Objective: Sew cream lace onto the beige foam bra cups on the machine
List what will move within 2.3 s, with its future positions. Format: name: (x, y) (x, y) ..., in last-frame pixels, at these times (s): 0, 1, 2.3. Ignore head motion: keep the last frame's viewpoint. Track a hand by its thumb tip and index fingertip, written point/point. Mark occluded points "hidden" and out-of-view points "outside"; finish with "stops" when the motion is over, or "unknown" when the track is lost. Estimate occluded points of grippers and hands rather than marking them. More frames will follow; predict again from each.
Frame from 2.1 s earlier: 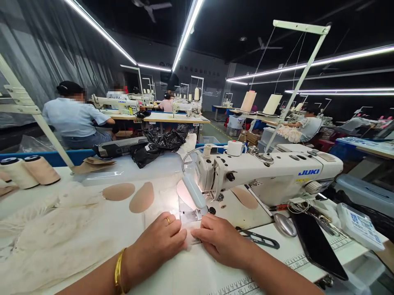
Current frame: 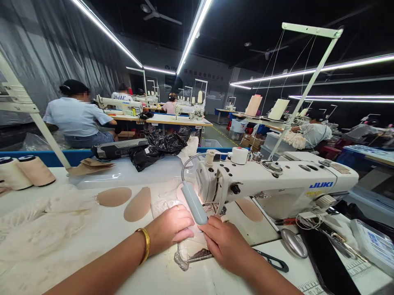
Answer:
beige foam cup with cream lace: (193, 234) (191, 223) outside
left hand: (191, 229)/(186, 233) (187, 224)/(190, 227) outside
right hand: (209, 233)/(199, 232) (209, 234)/(199, 234) outside

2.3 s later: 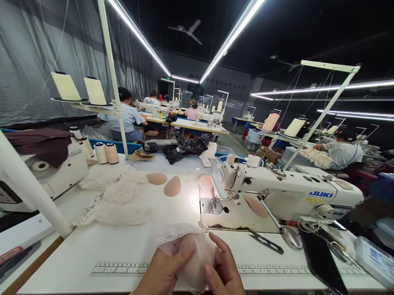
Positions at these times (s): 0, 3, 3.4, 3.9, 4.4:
beige foam cup with cream lace: (192, 258) (216, 222) (216, 221) (216, 222) (216, 217)
left hand: (194, 239)/(199, 233) (198, 226)/(203, 229) (199, 225)/(203, 228) (198, 224)/(205, 229) (197, 213)/(204, 217)
right hand: (207, 265)/(208, 238) (227, 214)/(219, 215) stops

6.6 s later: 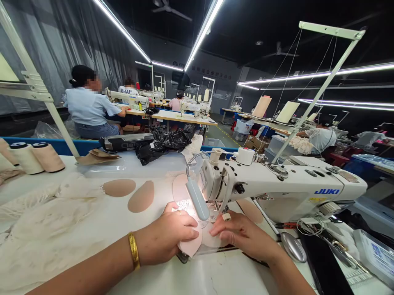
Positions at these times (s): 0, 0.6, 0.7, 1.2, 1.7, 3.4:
beige foam cup with cream lace: (197, 236) (195, 229) (195, 229) (195, 225) (195, 226) (186, 200)
left hand: (177, 240)/(188, 245) (177, 225)/(186, 231) (176, 226)/(187, 231) (175, 226)/(188, 231) (176, 229)/(191, 232) (189, 211)/(190, 214)
right hand: (216, 231)/(211, 239) (211, 223)/(201, 220) (211, 223)/(201, 219) (215, 218)/(210, 217) (216, 218)/(211, 218) (208, 227)/(202, 226)

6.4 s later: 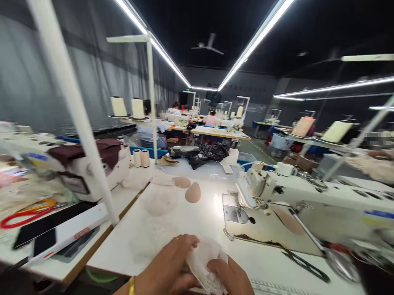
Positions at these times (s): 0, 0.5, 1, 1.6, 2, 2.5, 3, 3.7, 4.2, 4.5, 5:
black thread snips: (306, 265) (301, 252) (257, 245) (218, 243) (242, 235) (300, 254) stops
beige foam bra cup: (181, 182) (181, 182) (181, 182) (181, 182) (181, 182) (181, 182) (181, 182) (185, 180) (200, 188) (215, 214) (234, 239)
sheer cream lace piece: (161, 199) (180, 217) (192, 229) (211, 249) (210, 242) (229, 253) (218, 251) (212, 237) (214, 235) (213, 240) (216, 230)
cream lace piece: hidden hidden hidden hidden (180, 237) (161, 213) stops
left hand: (194, 274)/(197, 258) (197, 226)/(198, 237) unknown

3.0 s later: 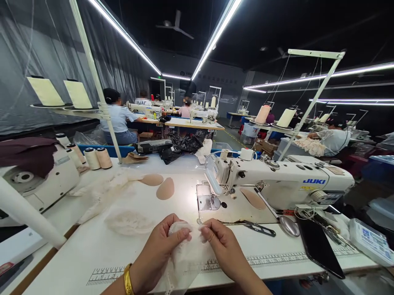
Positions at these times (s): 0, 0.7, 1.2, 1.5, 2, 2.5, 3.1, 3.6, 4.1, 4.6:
beige foam bra cup: (151, 179) (157, 180) (170, 187) (186, 213) (198, 240) (187, 214) (205, 211) (212, 208) (214, 207) (215, 203)
sheer cream lace piece: (187, 252) (183, 237) (185, 234) (184, 240) (186, 229) (188, 218) (203, 220) (209, 218) (210, 216) (211, 212)
left hand: (193, 229)/(184, 233) (164, 181)/(163, 177) (160, 181)/(161, 184) (177, 207)/(175, 210) (208, 277)/(210, 225) (177, 220)/(180, 222) (200, 216)/(197, 221) (206, 213)/(207, 217) (206, 211)/(205, 218) (209, 203)/(211, 209)
right hand: (203, 225)/(205, 238) (200, 211)/(202, 223) (201, 212)/(201, 222) (207, 207)/(199, 219) unknown

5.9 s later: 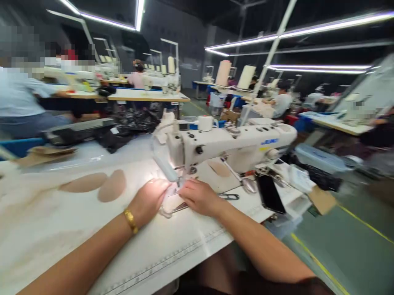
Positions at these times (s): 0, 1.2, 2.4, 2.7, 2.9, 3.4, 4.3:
beige foam bra cup: (173, 197) (153, 276) (102, 277) (168, 232) (170, 214) (171, 208) (174, 204)
sheer cream lace piece: (171, 203) (130, 275) (98, 269) (159, 255) (172, 240) (177, 232) (178, 221)
left hand: (162, 194)/(168, 193) (127, 259)/(148, 238) (118, 282)/(133, 263) (152, 268)/(142, 279) (158, 239)/(158, 242) (160, 231)/(159, 236) (161, 221)/(161, 225)
right hand: (179, 200)/(179, 205) (165, 270)/(171, 233) unknown

